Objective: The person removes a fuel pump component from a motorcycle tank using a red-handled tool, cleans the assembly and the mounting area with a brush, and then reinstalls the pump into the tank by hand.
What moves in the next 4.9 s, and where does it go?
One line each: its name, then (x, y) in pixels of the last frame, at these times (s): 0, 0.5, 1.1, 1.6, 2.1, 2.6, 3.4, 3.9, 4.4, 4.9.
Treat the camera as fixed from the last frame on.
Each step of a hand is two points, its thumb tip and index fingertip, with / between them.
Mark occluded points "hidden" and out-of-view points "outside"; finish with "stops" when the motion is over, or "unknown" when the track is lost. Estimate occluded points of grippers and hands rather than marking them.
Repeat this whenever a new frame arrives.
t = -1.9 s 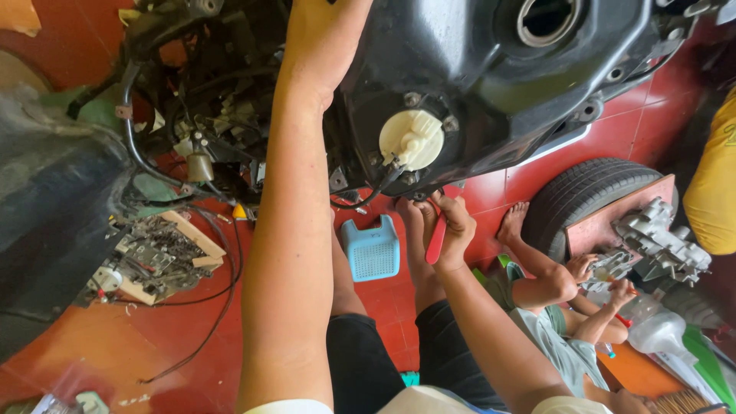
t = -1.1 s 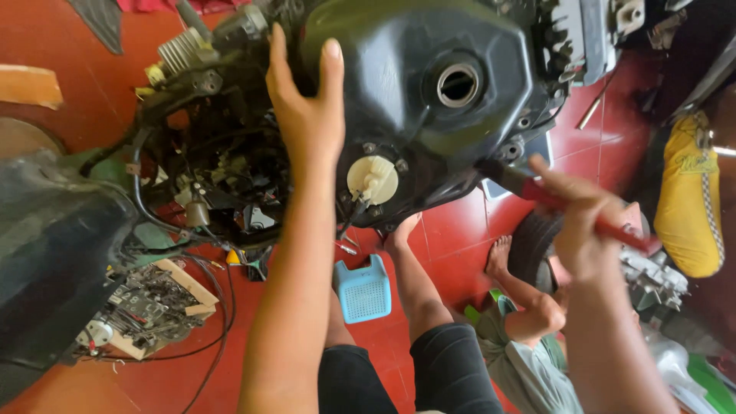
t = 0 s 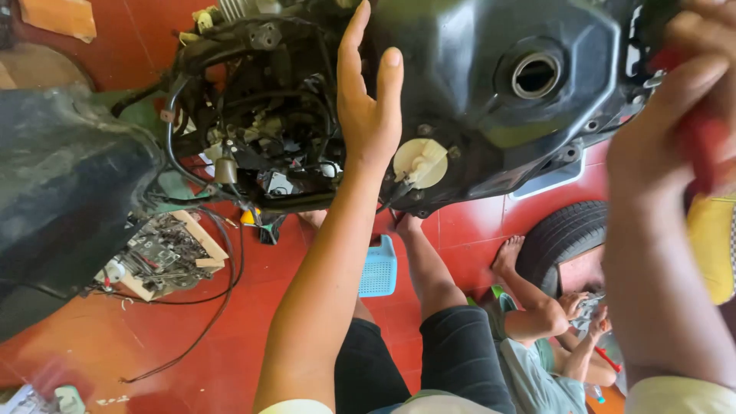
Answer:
red-handled brush: (690, 115) (502, 164) (494, 158) (498, 156) (522, 160) (538, 228) (503, 243) (506, 244) (505, 243) (500, 246)
fuel pump with cream cap: (420, 162) (420, 162) (429, 161) (426, 165) (408, 156) (408, 149) (429, 165) (428, 159) (425, 158) (404, 154)
left hand: (389, 53)/(364, 8) (429, 207)/(390, 166) (460, 167)/(433, 137) (449, 160)/(432, 136) (412, 146)/(403, 123) (407, 131)/(403, 110) (441, 163)/(426, 138) (455, 185)/(438, 128) (437, 178)/(432, 123) (418, 177)/(399, 117)
right hand: (715, 62)/(671, 27) (505, 199)/(470, 138) (487, 167)/(466, 136) (494, 168)/(471, 137) (539, 182)/(495, 134) (578, 239)/(521, 215) (536, 246)/(490, 229) (534, 239)/(491, 226) (528, 239)/(490, 227) (516, 242)/(483, 228)

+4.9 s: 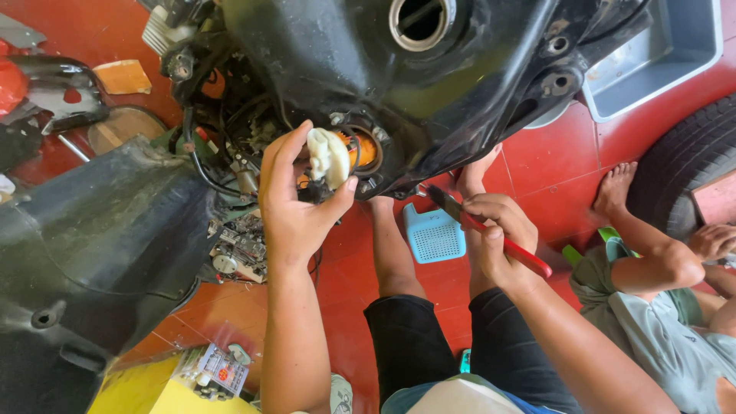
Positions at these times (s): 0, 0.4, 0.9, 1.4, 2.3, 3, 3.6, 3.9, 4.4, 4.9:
red-handled brush: (483, 230) (489, 239) (397, 210) (395, 201) (426, 232) (434, 219) (444, 202) (407, 145) (392, 124) (374, 107)
fuel pump with cream cap: (331, 158) (331, 154) (328, 152) (328, 151) (337, 155) (353, 157) stops
black fuel hose: hidden hidden hidden hidden hidden (342, 214) (352, 211) (355, 208) (352, 201) (352, 200)
left hand: (352, 178)/(303, 124) (351, 177)/(303, 120) (350, 178)/(292, 117) (344, 178)/(293, 117) (360, 181)/(299, 135) (360, 198)/(337, 191) (355, 196)/(344, 195) (351, 209)/(337, 190) (339, 194)/(329, 181) (337, 196)/(327, 181)
right hand: (494, 225)/(467, 208) (466, 219)/(450, 211) (367, 211)/(359, 167) (363, 201)/(365, 158) (402, 213)/(396, 198) (443, 203)/(429, 185) (489, 215)/(459, 168) (372, 140)/(371, 119) (372, 143)/(410, 119) (357, 146)/(413, 115)

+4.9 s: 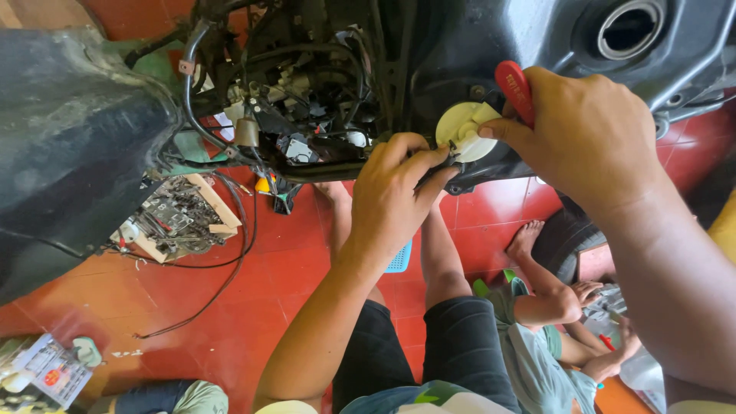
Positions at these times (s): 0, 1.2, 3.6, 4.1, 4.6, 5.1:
red-handled brush: (515, 92) (531, 91) hidden hidden hidden hidden
black fuel hose: (419, 181) (395, 193) stops
left hand: (452, 166)/(447, 148) (394, 190)/(387, 182) (299, 135)/(295, 131) (296, 120)/(299, 117) (308, 134)/(295, 138) (294, 131)/(291, 133)
right hand: (482, 124)/(545, 113) (491, 127)/(524, 113) unknown

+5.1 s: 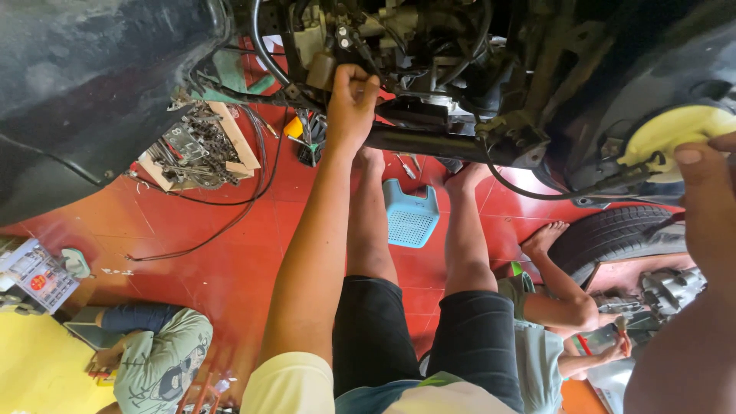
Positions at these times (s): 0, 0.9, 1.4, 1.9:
black fuel hose: (517, 191) (517, 191) (538, 189) (540, 189)
left hand: (374, 79)/(367, 81) (407, 100)/(401, 103) (549, 188)/(553, 180) (547, 188)/(552, 183)
right hand: (692, 146)/(707, 145) (697, 130)/outside (703, 129)/outside (689, 132)/outside

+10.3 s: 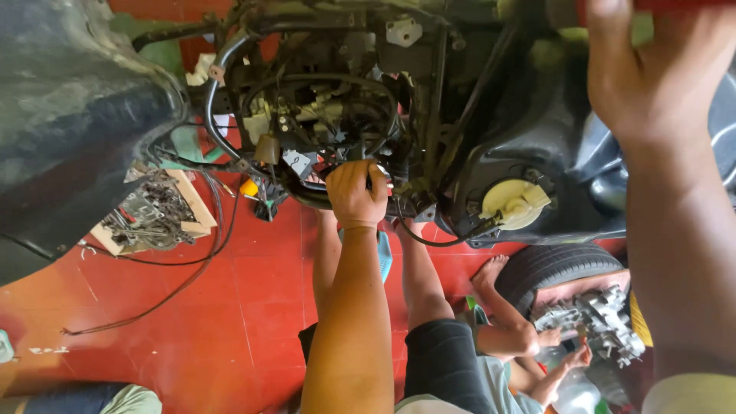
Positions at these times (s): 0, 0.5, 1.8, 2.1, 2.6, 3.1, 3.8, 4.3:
red-handled brush: (644, 6) (631, 59) (635, 24) (646, 31) stops
black cable with white connector: hidden (387, 156) (361, 156) (403, 172) (444, 191) (461, 203) (471, 189) (433, 158)
left hand: (371, 165)/(374, 170) (396, 135)/(392, 116) (364, 173)/(369, 149) (400, 196)/(410, 143) (468, 218)/(491, 166) (472, 195)/(494, 137) (489, 206)/(498, 141) (453, 174)/(442, 142)
right hand: (615, 3)/(620, 9) (615, 43)/(601, 22) (627, 23)/outside (635, 22)/outside (636, 22)/outside (637, 25)/outside (632, 21)/outside (639, 22)/outside

